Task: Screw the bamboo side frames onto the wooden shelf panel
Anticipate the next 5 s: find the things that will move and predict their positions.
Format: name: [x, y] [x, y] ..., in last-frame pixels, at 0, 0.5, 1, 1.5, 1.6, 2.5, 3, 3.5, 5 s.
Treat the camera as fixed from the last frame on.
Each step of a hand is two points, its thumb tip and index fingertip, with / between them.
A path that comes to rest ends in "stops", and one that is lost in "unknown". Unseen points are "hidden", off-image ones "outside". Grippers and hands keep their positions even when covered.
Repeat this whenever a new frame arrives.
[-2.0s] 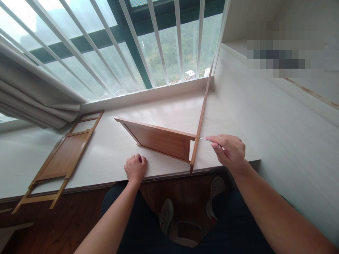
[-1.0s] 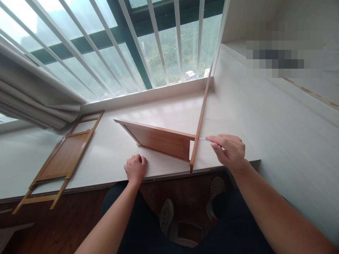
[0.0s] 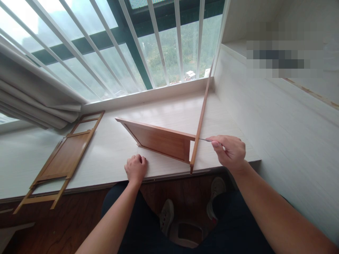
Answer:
right hand: [212, 143]/[205, 142] [213, 141]/[207, 143] [213, 142]/[206, 144] [213, 141]/[206, 144] [213, 141]/[206, 145] [213, 140]/[206, 145] [213, 139]/[206, 148] [213, 137]/[208, 149] [215, 136]/[209, 147]

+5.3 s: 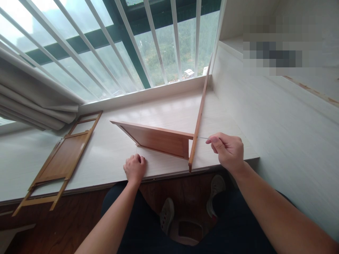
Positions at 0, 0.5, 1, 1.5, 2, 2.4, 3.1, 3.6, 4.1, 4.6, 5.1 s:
right hand: [212, 138]/[206, 145] [210, 142]/[206, 141] [209, 143]/[203, 140] [210, 141]/[204, 138] [210, 142]/[203, 138] [208, 143]/[202, 138] [209, 143]/[203, 140] [212, 142]/[206, 143] [212, 141]/[206, 144] stops

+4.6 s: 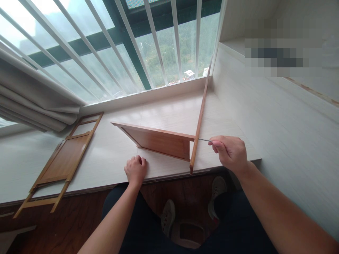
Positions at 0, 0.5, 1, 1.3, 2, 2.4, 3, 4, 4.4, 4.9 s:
left hand: [142, 158]/[142, 162] [142, 158]/[142, 162] [142, 158]/[142, 162] [142, 158]/[142, 162] [142, 158]/[142, 162] [142, 158]/[142, 162] [142, 158]/[142, 162] [142, 159]/[142, 162] [140, 159]/[141, 165] [185, 147]/[186, 130]
right hand: [214, 142]/[209, 147] [214, 142]/[209, 148] [215, 141]/[210, 149] [215, 142]/[211, 150] [215, 141]/[211, 150] [212, 145]/[209, 147] [214, 141]/[215, 153] [213, 142]/[214, 152] [213, 143]/[212, 151] [214, 142]/[211, 151]

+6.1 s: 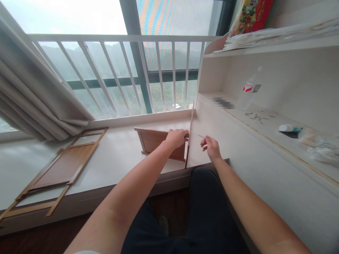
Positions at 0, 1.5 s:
right hand: [206, 134]/[203, 143] [196, 139]/[191, 137]

